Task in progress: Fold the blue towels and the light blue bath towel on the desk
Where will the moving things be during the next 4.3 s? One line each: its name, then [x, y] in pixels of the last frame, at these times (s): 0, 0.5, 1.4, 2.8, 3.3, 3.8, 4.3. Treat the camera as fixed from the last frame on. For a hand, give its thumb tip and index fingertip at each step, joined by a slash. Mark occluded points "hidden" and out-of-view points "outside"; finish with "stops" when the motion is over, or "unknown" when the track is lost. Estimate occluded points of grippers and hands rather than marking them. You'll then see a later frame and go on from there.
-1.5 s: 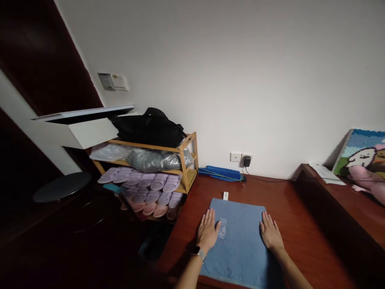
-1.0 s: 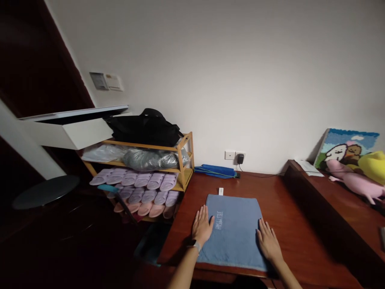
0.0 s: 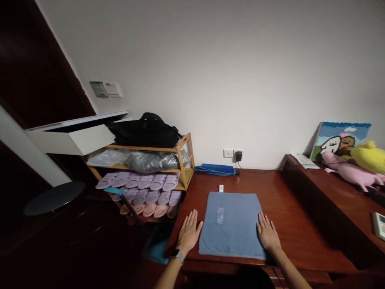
light blue towel with white lettering: [232, 222] [234, 220] [267, 205] [271, 183] stops
left hand: [201, 222]/[198, 210] [198, 206]/[197, 198] [198, 205]/[196, 197] [196, 207]/[197, 199] stops
right hand: [258, 225]/[259, 215] [228, 231]/[229, 219] [260, 211]/[261, 203] [265, 187]/[266, 181] [252, 189]/[249, 185] [233, 180]/[231, 177] [222, 162]/[220, 157]

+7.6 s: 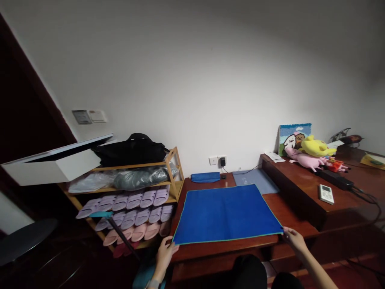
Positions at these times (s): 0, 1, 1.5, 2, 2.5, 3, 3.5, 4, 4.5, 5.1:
blue towel with green trim: [225, 213] [225, 221] [228, 225] stops
left hand: [178, 236]/[172, 237] [174, 257]/[174, 258] [211, 214]/[214, 210] [219, 200]/[218, 193] [195, 200]/[193, 195] [195, 200]/[193, 194] [195, 199]/[193, 193] [225, 206]/[223, 198] [192, 214]/[187, 207] [211, 207]/[206, 200]
right hand: [281, 227]/[282, 228] [289, 237]/[289, 237] [233, 212]/[232, 207] [225, 200]/[226, 193] [225, 200]/[226, 193] [241, 195]/[242, 189] [252, 195]/[254, 189] [253, 202]/[254, 195] [253, 202]/[254, 195] [253, 212]/[254, 203]

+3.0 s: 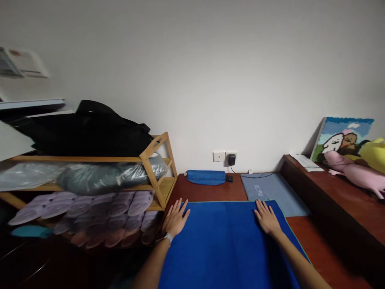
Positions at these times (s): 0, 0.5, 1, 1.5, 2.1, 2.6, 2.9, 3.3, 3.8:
left hand: [189, 210]/[187, 200] [189, 210]/[188, 199] [233, 231]/[230, 215] [183, 237]/[177, 222] [212, 231]/[205, 216] [196, 260]/[191, 239] [176, 274]/[169, 250] [182, 270]/[176, 246] [225, 280]/[220, 253]
right hand: [255, 212]/[256, 202] [271, 214]/[272, 204] [272, 225]/[271, 212] [272, 225]/[272, 212] [273, 242]/[273, 226] [275, 241]/[274, 225] [276, 240]/[275, 225] [258, 272]/[255, 247] [245, 274]/[242, 249]

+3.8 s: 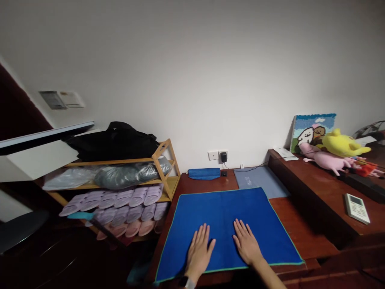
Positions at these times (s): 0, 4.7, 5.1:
blue towel with green trim: [225, 228] [168, 248] [193, 275]
left hand: [217, 241]/[214, 225] [107, 287]/outside outside
right hand: [232, 236]/[231, 222] [208, 189]/[210, 185] [251, 213]/[247, 200]

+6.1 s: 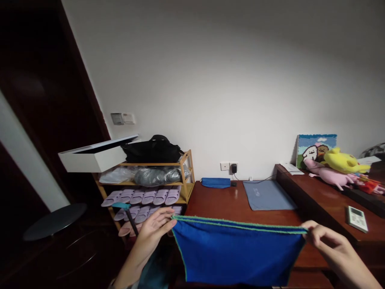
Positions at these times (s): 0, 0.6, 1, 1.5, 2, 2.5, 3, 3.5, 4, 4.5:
blue towel with green trim: [238, 252] [222, 222] [222, 229] [217, 232] [220, 232] [221, 225] stops
left hand: [174, 219]/[172, 211] [197, 194]/[197, 196] [206, 234]/[208, 222] [211, 245]/[211, 240] [212, 235]/[209, 224] [225, 214]/[225, 206] [233, 208]/[234, 202] [213, 202]/[212, 196] [231, 205]/[232, 199] [216, 205]/[213, 198]
right hand: [307, 236]/[312, 245] [247, 195]/[247, 199] [233, 248]/[237, 236] [239, 228]/[240, 219] [235, 216]/[235, 209] [236, 211]/[239, 204] [235, 207]/[237, 201] stops

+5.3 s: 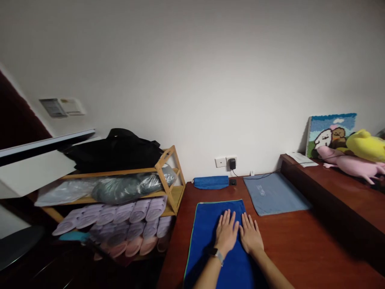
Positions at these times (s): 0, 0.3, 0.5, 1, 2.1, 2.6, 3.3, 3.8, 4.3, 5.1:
left hand: [234, 223]/[232, 212] [225, 248]/[222, 231] [204, 257]/[199, 239] [205, 258]/[199, 240] [203, 276]/[195, 254] [227, 271]/[223, 249] outside/[196, 265] [219, 266]/[216, 245] [225, 229]/[221, 217] [215, 227]/[212, 215]
right hand: [240, 228]/[241, 216] [240, 228]/[242, 216] [240, 228]/[242, 216] [243, 249]/[245, 234] [249, 272]/[251, 252] [249, 277]/[249, 254] [250, 275]/[250, 254] [244, 248]/[246, 233] [243, 248]/[246, 233] [236, 212]/[240, 202]

